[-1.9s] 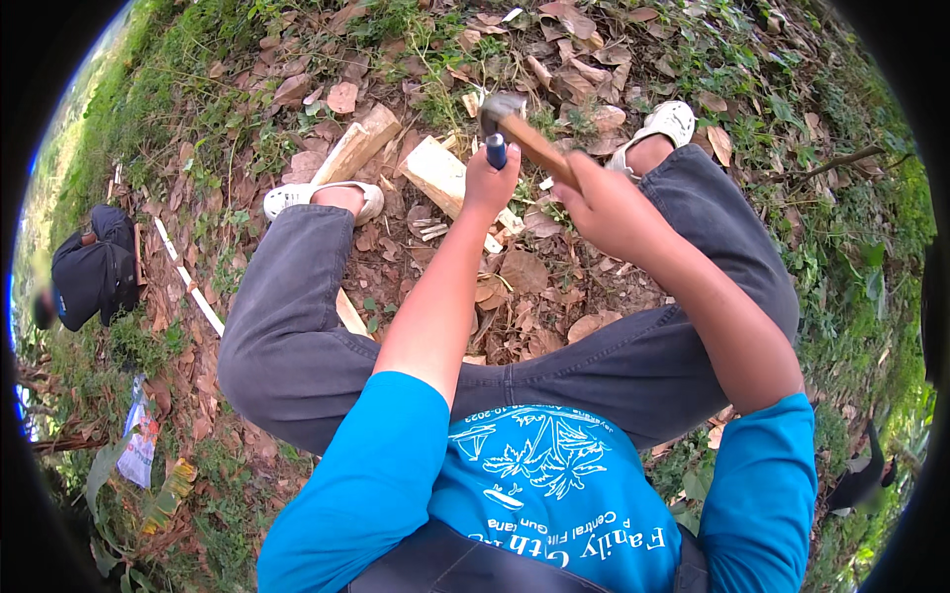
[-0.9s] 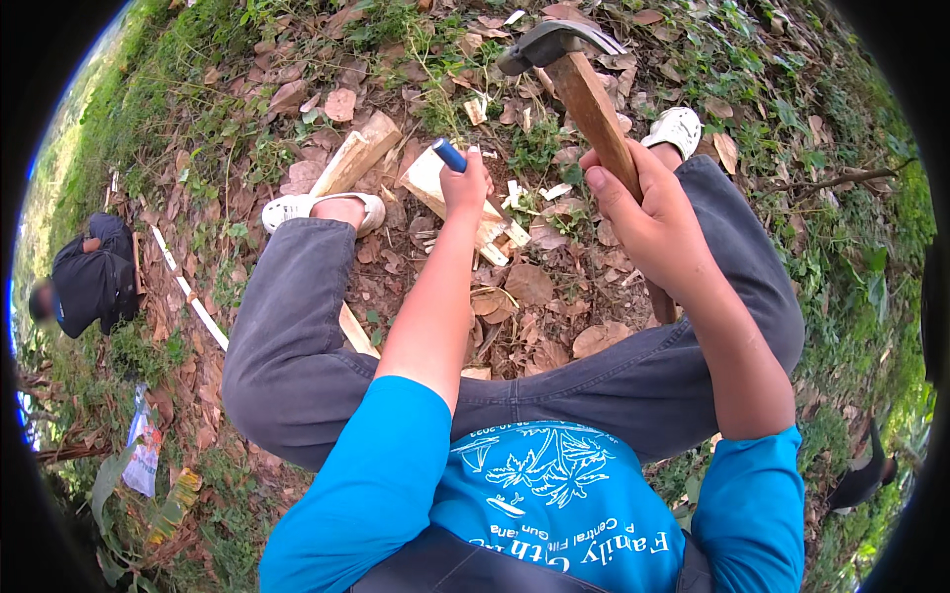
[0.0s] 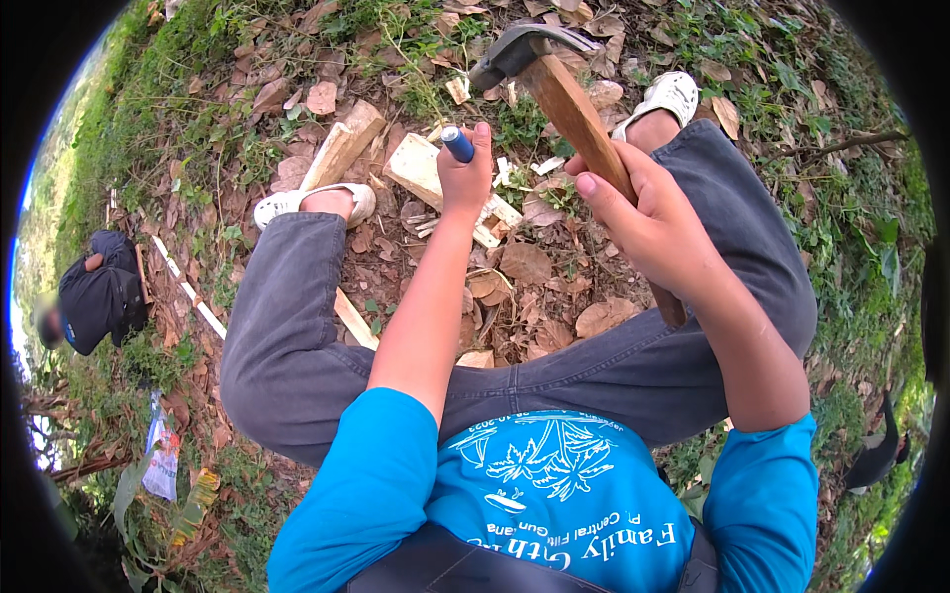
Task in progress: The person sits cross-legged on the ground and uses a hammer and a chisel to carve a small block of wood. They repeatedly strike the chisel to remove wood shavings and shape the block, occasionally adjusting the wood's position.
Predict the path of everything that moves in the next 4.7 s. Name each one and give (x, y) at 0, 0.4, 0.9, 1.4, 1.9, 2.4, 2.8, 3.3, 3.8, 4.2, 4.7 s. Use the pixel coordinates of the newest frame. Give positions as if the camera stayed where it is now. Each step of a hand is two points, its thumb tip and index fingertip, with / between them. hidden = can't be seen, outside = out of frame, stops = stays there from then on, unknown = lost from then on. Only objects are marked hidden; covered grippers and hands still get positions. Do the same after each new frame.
claw hammer with wooden handle: (597, 148) (604, 148) (608, 147) (584, 174) (580, 164) (573, 156) (574, 165) (612, 130) (614, 150) (608, 154) (597, 140)
blue-handled chisel: (462, 148) (472, 144) (483, 154) (484, 151) (488, 152) (465, 148) (491, 152) (451, 148) (432, 152) (462, 156) (479, 154)
left hand: (484, 125)/(479, 151) (496, 126)/(487, 151) (508, 135)/(497, 163) (507, 136)/(501, 158) (510, 135)/(503, 156) (486, 134)/(483, 155) (511, 141)/(504, 153) (472, 137)/(472, 156) (457, 132)/(451, 150) (483, 137)/(479, 165) (497, 136)/(492, 159)
right hand: (580, 180)/(574, 172) (590, 182)/(582, 175) (592, 179)/(585, 173) (577, 199)/(576, 182) (571, 172)/(569, 159) (565, 179)/(564, 166) (570, 182)/(569, 161) (588, 156)/(593, 159) (594, 165)/(588, 164) (588, 173)/(583, 164) (579, 172)/(574, 161)

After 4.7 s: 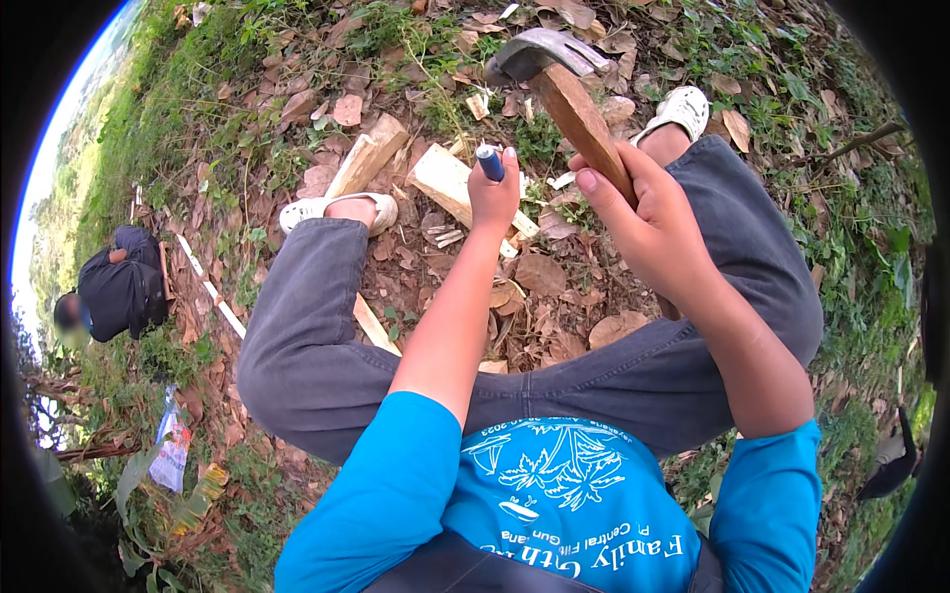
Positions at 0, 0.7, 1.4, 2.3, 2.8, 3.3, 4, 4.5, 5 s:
claw hammer with wooden handle: (597, 148) (570, 170) (574, 188) (563, 158) (531, 157) (547, 170) (578, 156) (547, 193) (554, 205)
blue-handled chisel: (493, 168) (487, 178) (456, 177) (477, 172) (490, 181) (501, 180) (462, 191) (442, 204) (433, 234)
left hand: (511, 151)/(506, 173) (507, 159)/(503, 178) (477, 161)/(477, 182) (496, 158)/(492, 181) (507, 166)/(507, 181) (515, 164)/(512, 179) (484, 169)/(481, 191) (467, 183)/(464, 205) (459, 229)/(454, 234)
right hand: (579, 179)/(577, 169) (558, 178)/(564, 171) (564, 208)/(568, 200) (548, 197)/(551, 189) (529, 198)/(531, 179) (542, 193)/(559, 187) (557, 171)/(569, 170) (530, 218)/(541, 201) (551, 226)/(566, 221)

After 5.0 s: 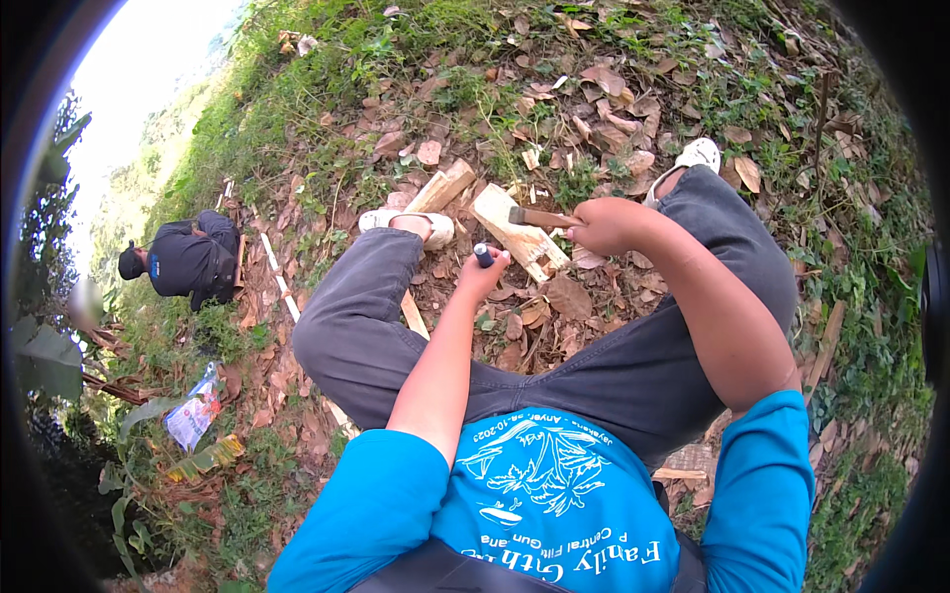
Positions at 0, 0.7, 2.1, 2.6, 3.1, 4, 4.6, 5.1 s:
claw hammer with wooden handle: (572, 222) (612, 243) (591, 272) (573, 234) (574, 256) (570, 250) (563, 247) (574, 257)
blue-handled chisel: (484, 258) (468, 231) (462, 237) (478, 244) (471, 257) (478, 249) (478, 232) (462, 248)
pale notched wood block: (518, 233) (518, 233) (518, 233) (518, 233) (518, 233) (506, 214) (503, 212) (505, 220)
left hand: (505, 255)/(501, 261) (485, 218)/(489, 236) (465, 216)/(482, 225) (489, 235)/(484, 239) (481, 245)/(480, 242) (495, 237)/(494, 238) (497, 222)/(492, 220) (477, 237)/(474, 237)
right hand: (567, 237)/(583, 238) (604, 251)/(623, 259) (583, 280)/(590, 278) (560, 237)/(560, 236) (565, 258)/(569, 266) (564, 250)/(569, 254) stops

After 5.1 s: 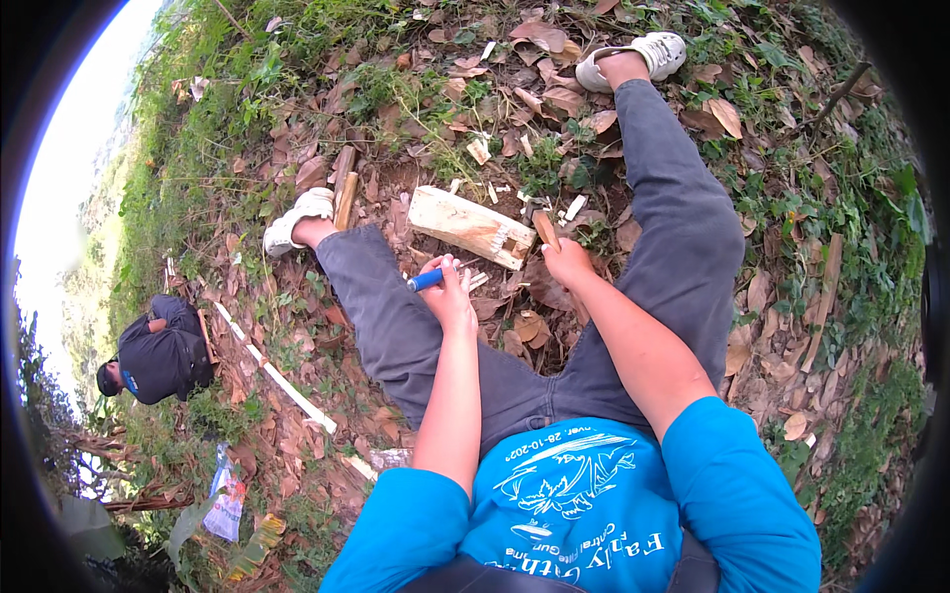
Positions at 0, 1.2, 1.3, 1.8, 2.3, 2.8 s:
claw hammer with wooden handle: (555, 249) (570, 268) (567, 267) (571, 265) (571, 267) (415, 189)
blue-handled chisel: (432, 277) (430, 263) (429, 265) (428, 263) (433, 260) (438, 250)
right hand: (541, 246)/(547, 249) (555, 264)/(561, 274) (555, 265)/(561, 275) (556, 263)/(562, 273) (556, 264)/(564, 274) (407, 220)/(409, 191)

